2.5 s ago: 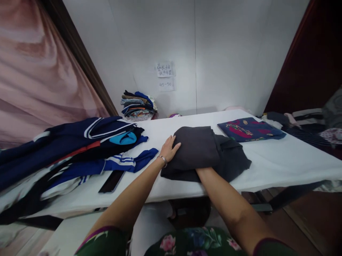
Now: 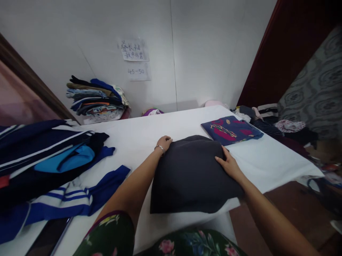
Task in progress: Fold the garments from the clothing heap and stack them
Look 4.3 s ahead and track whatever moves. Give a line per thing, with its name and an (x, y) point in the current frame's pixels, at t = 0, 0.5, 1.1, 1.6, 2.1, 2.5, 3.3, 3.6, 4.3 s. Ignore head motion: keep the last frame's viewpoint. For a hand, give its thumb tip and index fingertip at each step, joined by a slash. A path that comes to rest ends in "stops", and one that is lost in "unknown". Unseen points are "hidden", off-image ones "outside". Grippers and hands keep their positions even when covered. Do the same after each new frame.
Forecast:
dark grey garment: (193, 174) (195, 175) (149, 164) (143, 167) (149, 166) (152, 167) (151, 168) (150, 168) (147, 168)
left hand: (173, 139)/(171, 140) (165, 164)/(159, 161) (133, 141)/(128, 130) (162, 169)/(157, 155) (151, 164)/(154, 157) (128, 152)/(129, 152) (127, 153)/(126, 153) (125, 153)/(124, 154) (157, 169)/(152, 154)
right hand: (216, 155)/(221, 144) (220, 161)/(223, 150) (179, 176)/(185, 158) (184, 150)/(183, 147) (172, 146)/(175, 139) (170, 147)/(170, 137) (162, 156)/(162, 147) (161, 161)/(161, 155) (160, 162)/(156, 157)

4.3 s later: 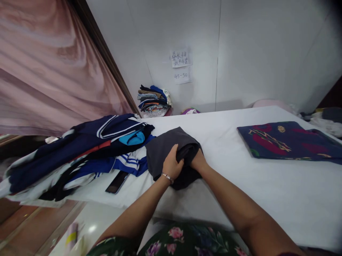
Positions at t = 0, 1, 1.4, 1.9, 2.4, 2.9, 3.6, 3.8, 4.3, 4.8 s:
dark grey garment: (174, 156) (177, 157) (176, 154) (176, 158) (174, 156) (175, 158) (178, 161) stops
left hand: (181, 160)/(179, 146) (176, 150)/(170, 140) (166, 142)/(159, 133) (177, 145)/(171, 135) (187, 156)/(189, 145) (190, 167)/(195, 158) (150, 168)/(149, 165) (153, 167)/(151, 165) (157, 160)/(157, 164) (154, 163)/(155, 162)
right hand: (185, 155)/(183, 150) (187, 158)/(185, 147) (185, 157)/(183, 153) (181, 161)/(179, 158) (184, 169)/(183, 171) (188, 152)/(190, 144) (193, 152)/(195, 145) stops

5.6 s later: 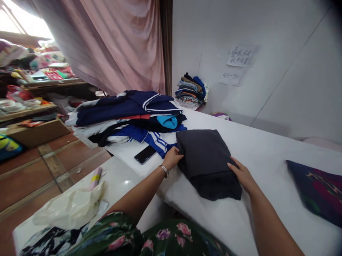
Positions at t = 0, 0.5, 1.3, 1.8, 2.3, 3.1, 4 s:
left hand: (183, 157)/(180, 154) (187, 156)/(186, 158) (184, 153)/(184, 155) (182, 147)/(181, 148) unknown

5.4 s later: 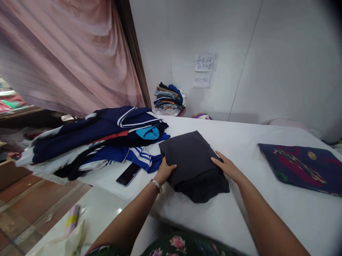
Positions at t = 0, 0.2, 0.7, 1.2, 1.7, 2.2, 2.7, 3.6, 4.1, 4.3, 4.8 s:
dark grey garment: (194, 165) (194, 165) (194, 165) (193, 165) (191, 164) (213, 166) (218, 178) (213, 177) (214, 177) (216, 177) (216, 174)
left hand: (177, 165)/(171, 155) (175, 160)/(168, 151) (194, 175)/(195, 162) (179, 150)/(179, 146) (177, 140)/(173, 137) unknown
right hand: (212, 160)/(214, 151) (217, 154)/(215, 155) (214, 162)/(212, 160) (223, 165)/(227, 162) (218, 159)/(218, 158) (241, 146)/(243, 136) (241, 151)/(243, 146) (221, 161)/(224, 154) (234, 158)/(238, 154) (241, 156)/(242, 154) (280, 203)/(277, 195)

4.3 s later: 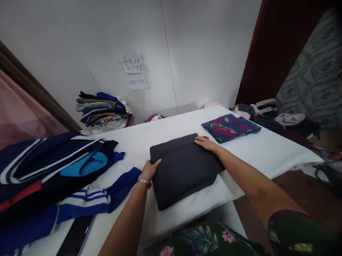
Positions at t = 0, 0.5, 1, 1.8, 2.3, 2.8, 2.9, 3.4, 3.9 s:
left hand: (161, 159)/(156, 161) (160, 158)/(153, 160) (183, 191)/(179, 172) (194, 182)/(202, 166) (205, 176)/(203, 162) (212, 185)/(210, 168) (204, 182)/(203, 169) (152, 170)/(150, 168) (155, 164)/(160, 164)
right hand: (194, 140)/(194, 138) (223, 159)/(221, 155) (219, 163)/(218, 152) (220, 157)/(213, 148) (220, 156)/(215, 151) (187, 152)/(183, 138) (185, 151)/(183, 138) (196, 147)/(195, 140) (218, 145)/(215, 145)

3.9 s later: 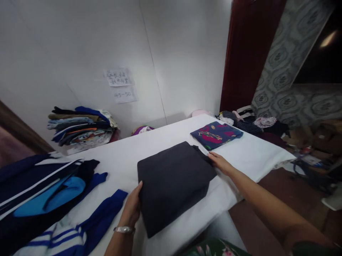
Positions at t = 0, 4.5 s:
navy and magenta patterned garment: (216, 134) (207, 125)
right hand: (207, 154)/(205, 153) (206, 128)/(206, 126)

